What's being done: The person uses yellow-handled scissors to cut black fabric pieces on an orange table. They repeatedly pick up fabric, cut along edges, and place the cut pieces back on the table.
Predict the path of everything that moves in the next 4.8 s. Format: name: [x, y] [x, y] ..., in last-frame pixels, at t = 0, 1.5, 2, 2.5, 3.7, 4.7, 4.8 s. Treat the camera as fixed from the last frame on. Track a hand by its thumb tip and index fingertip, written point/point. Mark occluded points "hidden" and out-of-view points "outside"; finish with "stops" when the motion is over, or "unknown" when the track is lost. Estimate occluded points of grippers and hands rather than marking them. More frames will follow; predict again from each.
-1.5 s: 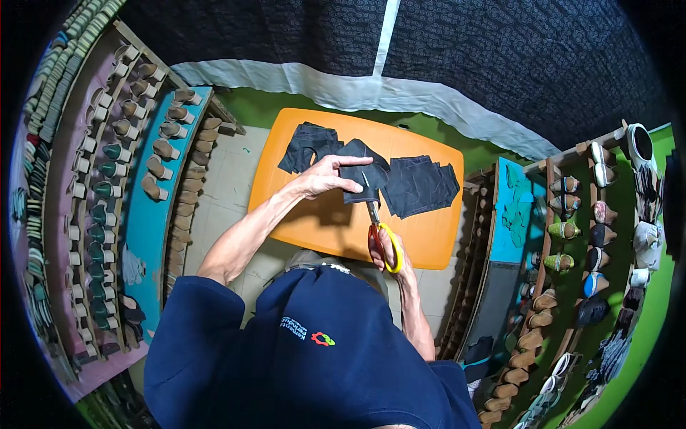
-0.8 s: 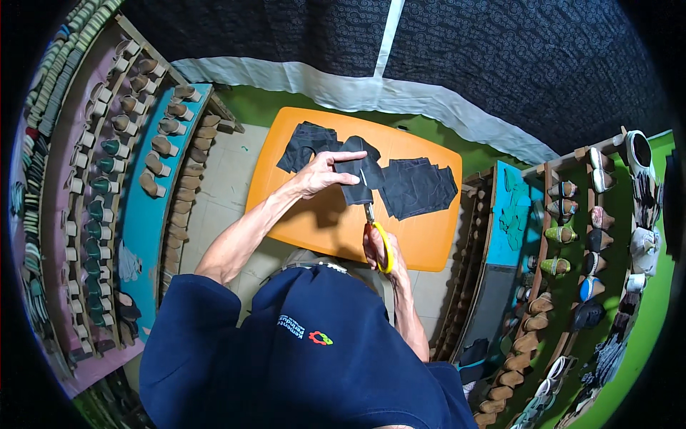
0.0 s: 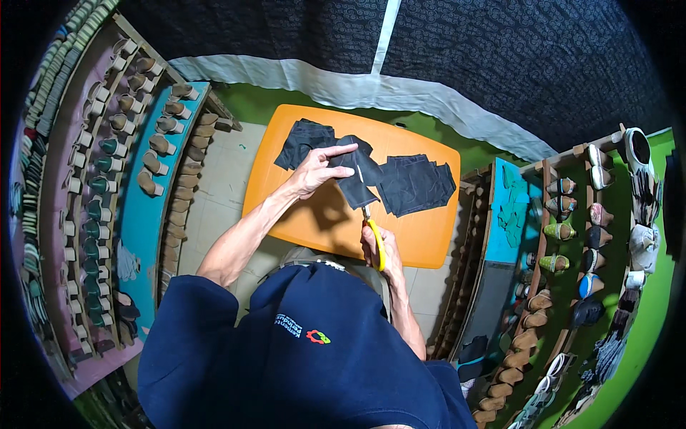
yellow-handled scissors: [369, 221] [366, 228] [368, 227] [373, 227] [373, 223] [357, 198] [358, 198]
broad curved black fabric piece: [357, 172] [356, 192] [364, 192] [365, 198] [354, 178] [361, 175] [361, 176]
left hand: [352, 174]/[358, 150] [353, 188]/[356, 159] [358, 195]/[356, 151] [356, 197]/[357, 158] [341, 171]/[340, 157] [351, 171]/[346, 155] [351, 172]/[346, 155]
right hand: [362, 227]/[366, 243] [359, 230]/[362, 249] [362, 229]/[362, 249] [365, 229]/[363, 248] [363, 231]/[362, 245] [351, 203]/[344, 217] [351, 202]/[345, 217]

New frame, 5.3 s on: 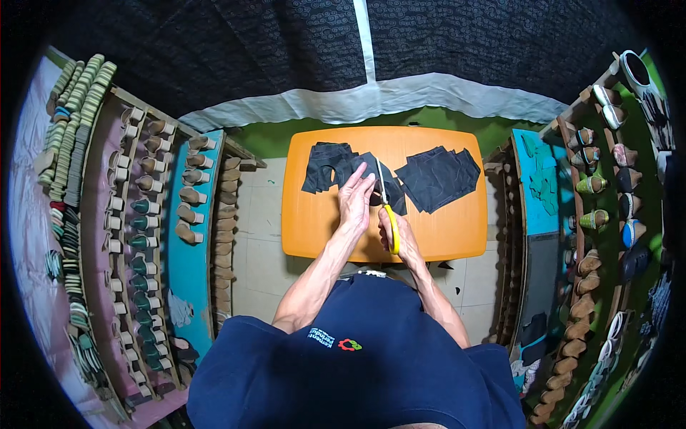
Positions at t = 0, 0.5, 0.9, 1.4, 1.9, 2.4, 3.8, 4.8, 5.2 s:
yellow-handled scissors: [386, 205] [389, 206] [391, 206] [392, 206] [390, 199] [395, 201] [395, 212] [424, 199] [393, 228]
broad curved black fabric piece: [382, 180] [379, 179] [378, 178] [375, 176] [375, 176] [376, 175] [377, 180] [383, 196] [374, 182]
left hand: [371, 178]/[365, 163] [370, 177]/[364, 161] [370, 176]/[365, 158] [364, 171]/[361, 156] [374, 178]/[369, 162] [378, 177]/[372, 162] [381, 182]/[372, 161] [383, 209]/[388, 189] [373, 183]/[372, 160]
right hand: [381, 210]/[383, 228] [384, 211]/[388, 230] [386, 212]/[393, 229] [388, 214]/[395, 231] [390, 205]/[387, 223] [393, 205]/[392, 224] [386, 221]/[390, 232] [398, 208]/[407, 206] [386, 234]/[391, 245]

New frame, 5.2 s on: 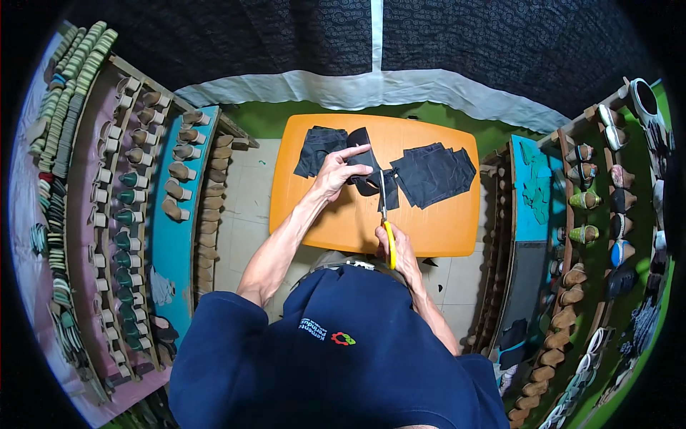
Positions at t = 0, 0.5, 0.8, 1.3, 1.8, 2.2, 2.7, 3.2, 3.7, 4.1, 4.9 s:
yellow-handled scissors: [385, 220] [385, 213] [386, 212] [389, 207] [389, 206] [393, 202] [393, 202] [396, 200] [398, 201] [401, 202] [410, 217]
broad curved black fabric piece: [371, 172] [373, 174] [376, 176] [376, 173] [375, 172] [377, 171] [378, 172] [381, 173] [385, 176] [388, 178] [382, 194]
left hand: [370, 173]/[371, 149] [375, 178]/[377, 155] [374, 174]/[376, 152] [379, 180]/[381, 152] [376, 169]/[376, 148] [383, 176]/[381, 150] [383, 177]/[382, 154] [387, 180]/[384, 154] [392, 187]/[389, 159] [394, 187]/[391, 159] [383, 206]/[379, 174]
right hand: [378, 226]/[382, 238] [373, 223]/[381, 236] [374, 222]/[384, 237] [377, 215]/[383, 227] [378, 215]/[383, 228] [381, 211]/[385, 224] [381, 211]/[386, 222] [383, 209]/[391, 224] [386, 207]/[392, 222] [387, 208]/[393, 225] [400, 222]/[397, 236]

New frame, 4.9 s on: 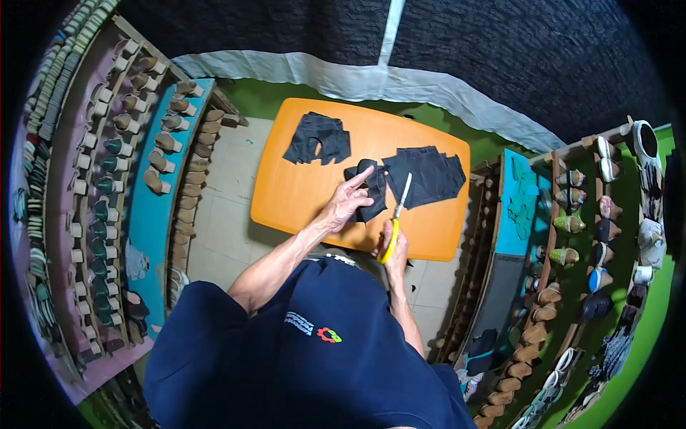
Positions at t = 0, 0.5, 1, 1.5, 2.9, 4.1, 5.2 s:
yellow-handled scissors: [397, 217] [398, 238] [402, 243] [394, 248] [392, 252] [401, 280] [415, 281]
broad curved black fabric piece: [370, 190] [370, 182] [370, 182] [370, 182] [370, 182] [385, 231] [373, 232]
left hand: [372, 203]/[371, 169] [336, 160]/[322, 143] [314, 157]/[309, 149] [322, 154]/[324, 139] [326, 164]/[329, 150] [371, 234]/[377, 227] [282, 211]/[268, 202]
right hand: [386, 221]/[382, 234] [389, 242]/[386, 257] [392, 247]/[392, 264] [385, 252]/[385, 268] [381, 255]/[380, 272] [391, 282]/[387, 297] [406, 287]/[409, 300]

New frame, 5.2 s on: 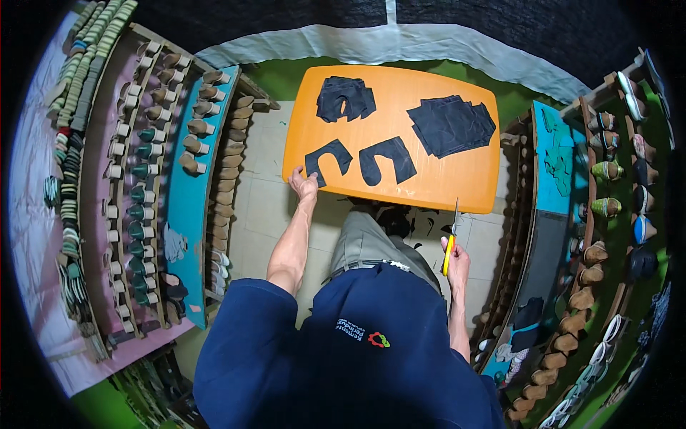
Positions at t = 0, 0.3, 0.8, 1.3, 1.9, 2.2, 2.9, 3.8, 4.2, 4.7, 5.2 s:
yellow-handled scissors: [452, 234] [441, 214] [438, 170] [447, 173] [417, 194] [418, 195] [423, 192] [426, 188] [426, 186] [427, 181] [433, 180]
broad curved black fabric piece: [388, 154] [388, 154] [388, 154] [405, 156] [401, 162] [401, 164] [405, 162] [406, 161] [405, 164] [408, 164] [411, 161]
narrow U-shaped black fabric piece: [329, 153] [338, 156] [389, 151] [409, 143] [402, 151] [403, 153] [407, 151] [412, 150] [412, 154] [416, 155] [422, 153]
left hand: [315, 175]/[301, 167] [336, 177]/[327, 173] [386, 185]/[380, 175] [407, 150]/[402, 131] [405, 154]/[409, 135] [406, 160]/[409, 140] [411, 157]/[414, 138] [416, 150]/[416, 134] [417, 159]/[417, 141] [419, 161]/[420, 142] [420, 162]/[423, 140]
right hand: [444, 240]/[447, 256] [430, 222]/[436, 237] [408, 185]/[423, 183] [430, 182]/[433, 191] [411, 202]/[407, 214] [413, 200]/[407, 216] [417, 198]/[414, 214] [417, 193]/[416, 212] [418, 190]/[412, 204] [420, 184]/[415, 201] [427, 184]/[424, 203]

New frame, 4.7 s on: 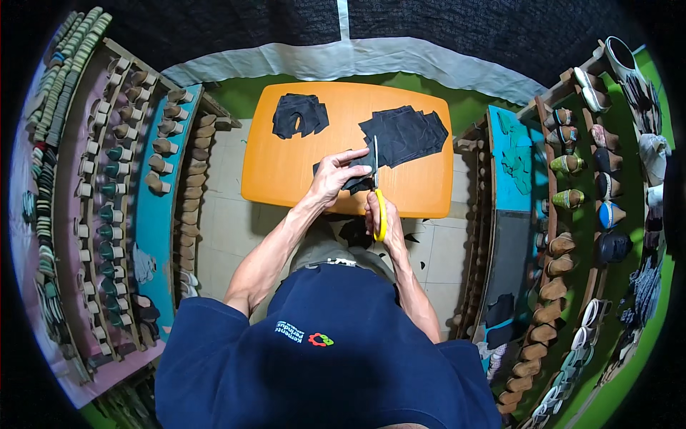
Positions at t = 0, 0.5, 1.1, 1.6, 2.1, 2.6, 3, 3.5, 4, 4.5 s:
yellow-handled scissors: [376, 189] [382, 188] [399, 191] [363, 160] [326, 129] [332, 99] [374, 173] [383, 165] [403, 171] [368, 182]
broad curved black fabric piece: [358, 174] [361, 171] [359, 173] [347, 164] [343, 175] [343, 175] [346, 173] [355, 185] [346, 132] [349, 131]
narrow U-shaped black fabric piece: [362, 164] [368, 162] [366, 160] [321, 152] [296, 153] [300, 109] stops
left hand: [367, 171]/[368, 152] [368, 171]/[371, 150] [359, 166]/[366, 145] [324, 160]/[312, 144] [287, 162]/[286, 164] [285, 136]/[280, 132] [341, 188]/[345, 186] [349, 177]/[356, 169] [352, 135]/[349, 120] [357, 141]/[343, 119]
right hand: [369, 192]/[367, 209] [376, 192]/[375, 210] [383, 203]/[396, 215] [338, 175]/[353, 169] [319, 150]/[323, 143] [334, 112]/[342, 106] [367, 185]/[381, 174] [363, 185]/[376, 180] [390, 182]/[400, 189] [359, 186]/[358, 201]

